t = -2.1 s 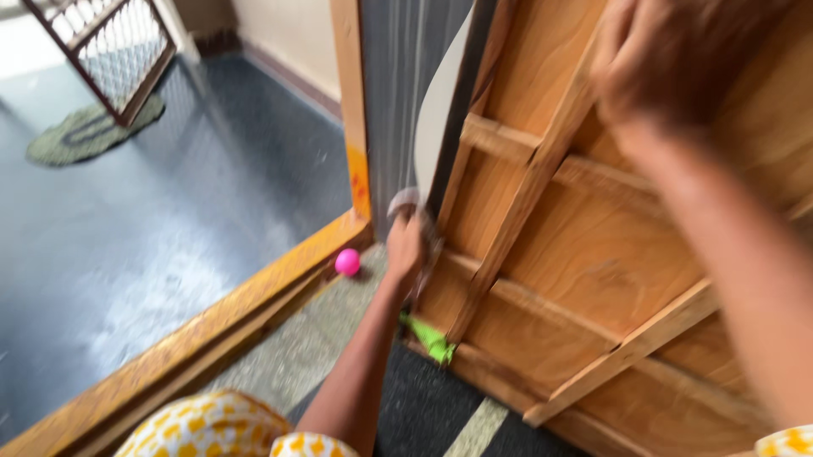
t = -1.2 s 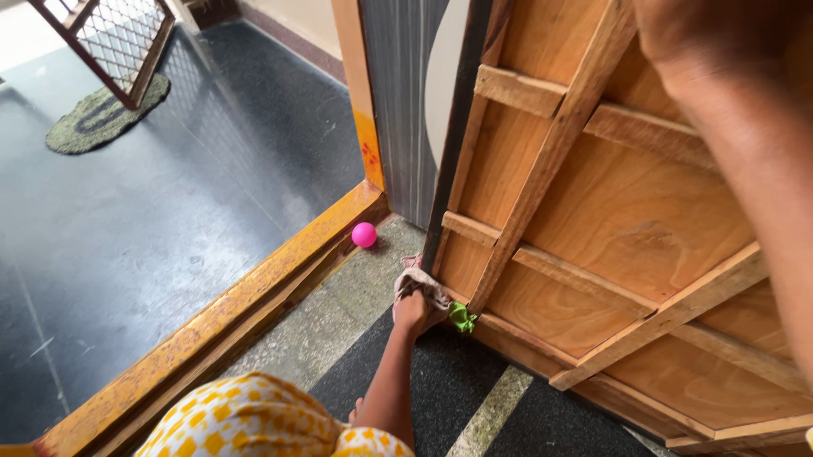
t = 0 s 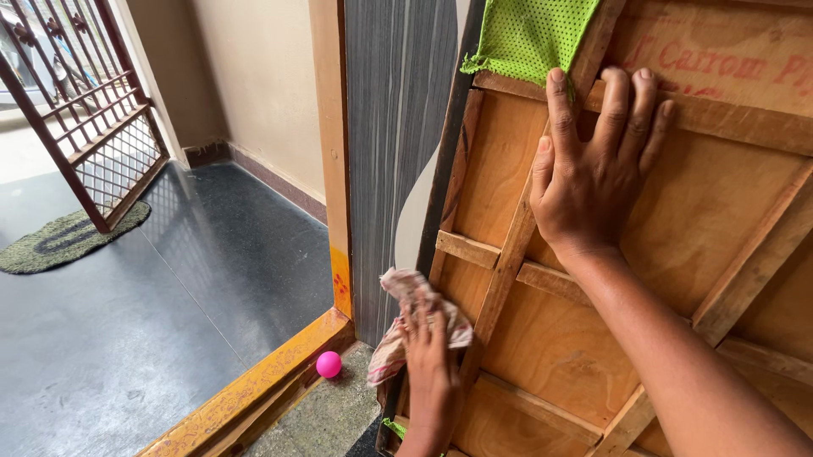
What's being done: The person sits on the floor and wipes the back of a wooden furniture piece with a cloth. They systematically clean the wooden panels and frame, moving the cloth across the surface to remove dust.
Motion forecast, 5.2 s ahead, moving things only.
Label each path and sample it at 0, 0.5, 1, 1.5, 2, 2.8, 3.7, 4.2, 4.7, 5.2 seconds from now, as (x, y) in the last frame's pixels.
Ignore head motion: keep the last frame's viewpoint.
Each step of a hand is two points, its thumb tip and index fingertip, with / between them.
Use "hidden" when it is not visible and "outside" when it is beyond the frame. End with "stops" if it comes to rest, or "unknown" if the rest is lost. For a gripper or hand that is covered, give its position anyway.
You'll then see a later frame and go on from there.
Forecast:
beige cloth with pink stripes: (417, 317) (416, 334) (406, 366) (520, 369) (523, 282) (610, 274) (587, 326) (609, 358) (565, 338) (672, 359)
left hand: (457, 344)/(437, 293) (450, 361)/(462, 313) (450, 353)/(449, 344) (432, 249)/(436, 255) (453, 261)/(423, 249) (449, 261)/(406, 242) (537, 299)/(550, 220) (528, 281)/(517, 241) (516, 266)/(515, 249) (710, 425)/(673, 271)
right hand: (552, 130)/(556, 70) (548, 131)/(559, 68) (500, 325)/(483, 259) (484, 289)/(509, 233) (528, 245)/(558, 204) (667, 214)/(646, 204) (592, 281)/(578, 272) (659, 307)/(637, 293) (568, 285)/(548, 245) (681, 336)/(664, 298)

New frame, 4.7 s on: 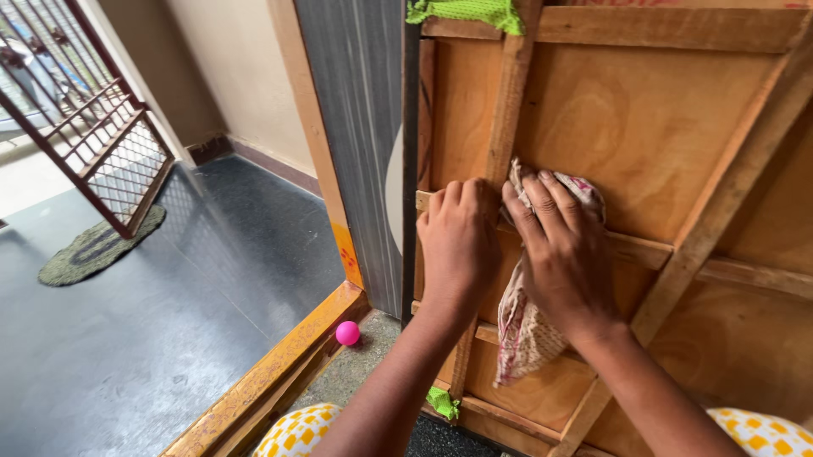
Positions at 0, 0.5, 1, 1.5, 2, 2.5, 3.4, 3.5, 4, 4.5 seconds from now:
beige cloth with pink stripes: (536, 273) (626, 276) (605, 266) (556, 311) (558, 290) (795, 219) outside outside outside (789, 241)
left hand: (488, 213)/(486, 197) (660, 330)/(621, 194) (532, 255)/(544, 224) (485, 218)/(520, 208) (457, 207)/(471, 203) (565, 263)/(560, 233) (612, 305)/(644, 228) (610, 306)/(643, 228) (605, 305)/(646, 227) (602, 308)/(646, 231)
right hand: (536, 223)/(513, 188) (636, 255)/(620, 222) (727, 227)/(713, 253) (648, 278)/(674, 220) (648, 283)/(630, 265) (754, 203)/outside outside outside outside (771, 267)/(767, 248)

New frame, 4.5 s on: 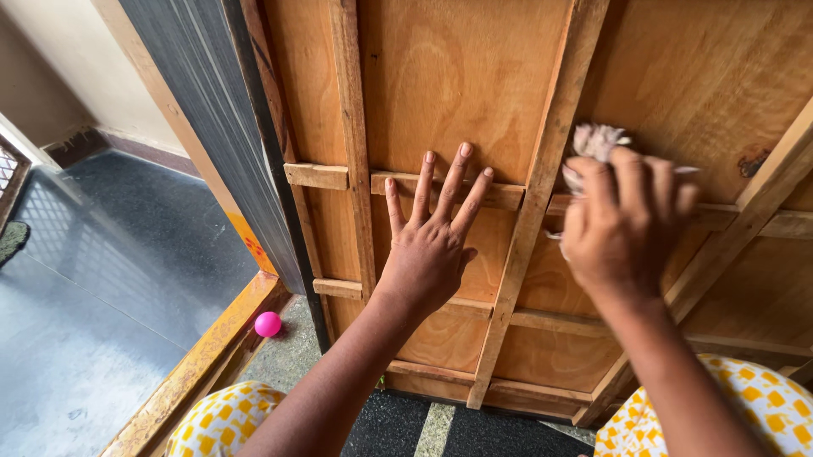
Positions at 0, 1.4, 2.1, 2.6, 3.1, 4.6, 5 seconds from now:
beige cloth with pink stripes: (601, 163) (489, 231) (422, 258) (393, 218) (383, 243) (377, 279) (410, 361)
left hand: (470, 250)/(490, 170) (380, 201)/(330, 162) (365, 220)/(364, 212) (363, 225)/(363, 219) (364, 220)/(367, 226) (355, 210)/(349, 217) (363, 218)/(351, 221)
right hand: (591, 188)/(587, 172) (471, 235)/(459, 225) (415, 260)/(392, 243) (400, 218)/(387, 208) (380, 230)/(373, 222) (357, 306)/(352, 298) (405, 365)/(400, 373)

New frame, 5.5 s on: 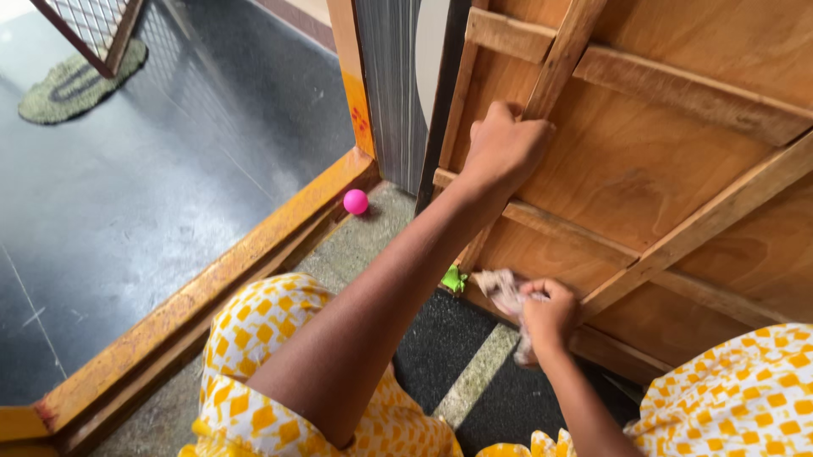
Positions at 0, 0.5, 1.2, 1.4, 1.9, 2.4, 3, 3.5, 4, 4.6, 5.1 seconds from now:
beige cloth with pink stripes: (512, 301) (524, 252) (547, 312) (543, 307) outside (749, 257) outside (766, 359) (753, 349) outside outside
left hand: (542, 132)/(515, 113) (549, 145)/(517, 116) (550, 157)/(518, 115) (549, 169)/(515, 126) (511, 231)/(493, 190) (575, 237)/(565, 197) (692, 255)/(688, 217) (664, 274)/(659, 237) (638, 352)/(621, 282) (694, 187)/(680, 159) outside
right hand: (534, 304)/(523, 294) (523, 257)/(513, 241) (546, 328)/(538, 310) (537, 308)/(536, 291) outside (786, 238)/(795, 225) outside outside outside unknown

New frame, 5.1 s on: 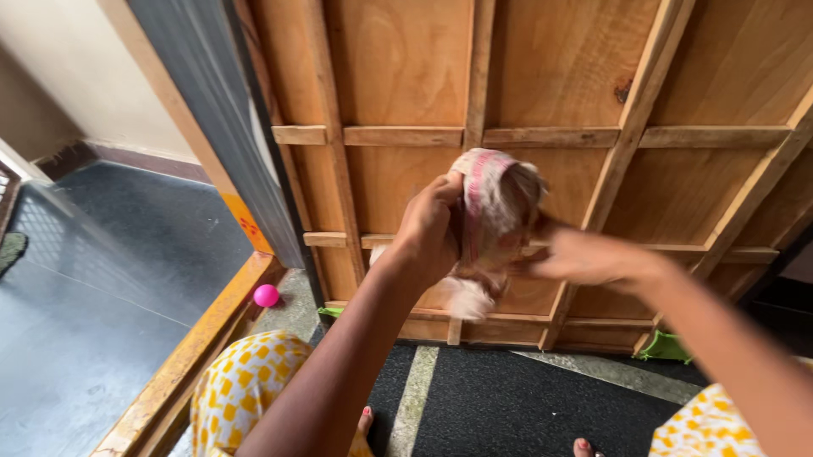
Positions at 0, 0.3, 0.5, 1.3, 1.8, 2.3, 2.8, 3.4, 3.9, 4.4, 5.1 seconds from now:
beige cloth with pink stripes: (489, 222) (559, 163) (595, 157) (513, 183) (519, 188) (538, 214) (489, 223) (539, 236) (552, 248) (507, 298) (475, 298)
left hand: (453, 171)/(480, 178) (465, 175)/(456, 167) (473, 190)/(452, 167) (492, 190)/(488, 179) (472, 183)/(466, 186) (460, 230)/(457, 230) (449, 230)/(450, 225) (459, 236)/(453, 232) (455, 239)/(455, 236) (451, 231)/(452, 230) (459, 232)/(451, 231)
right hand: (503, 276)/(499, 208) (596, 159)/(593, 136) (612, 152)/(628, 131) (479, 202)/(491, 167) (521, 207)/(528, 157) (540, 229)/(555, 200) (472, 243)/(475, 228) (528, 247)/(533, 229) (555, 259)/(558, 232) (508, 271)/(524, 275) (474, 280)/(482, 280)

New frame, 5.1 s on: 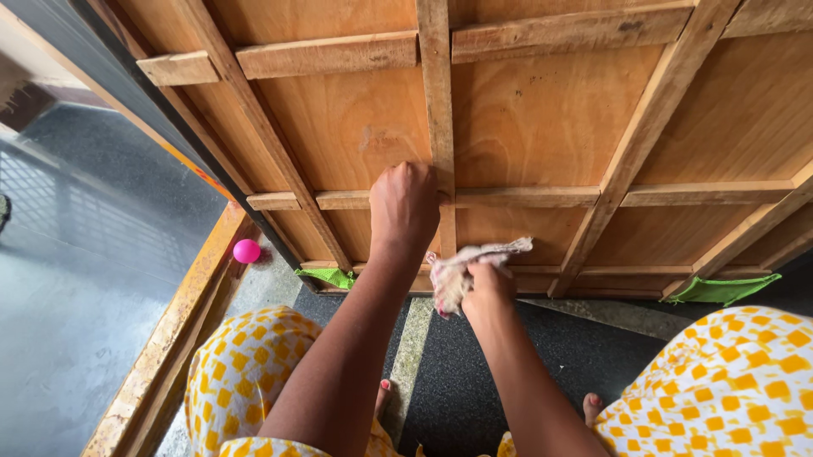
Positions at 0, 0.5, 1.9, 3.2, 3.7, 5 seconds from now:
beige cloth with pink stripes: (467, 269) (480, 277) (691, 117) (792, 102) (732, 164) (636, 254)
left hand: (437, 193)/(426, 192) (431, 195)/(430, 195) (418, 201)/(427, 196) stops
right hand: (466, 247)/(478, 245) (489, 260)/(498, 258) (628, 156)/(717, 124) (798, 104)/outside (791, 86)/outside (629, 258)/(694, 266)

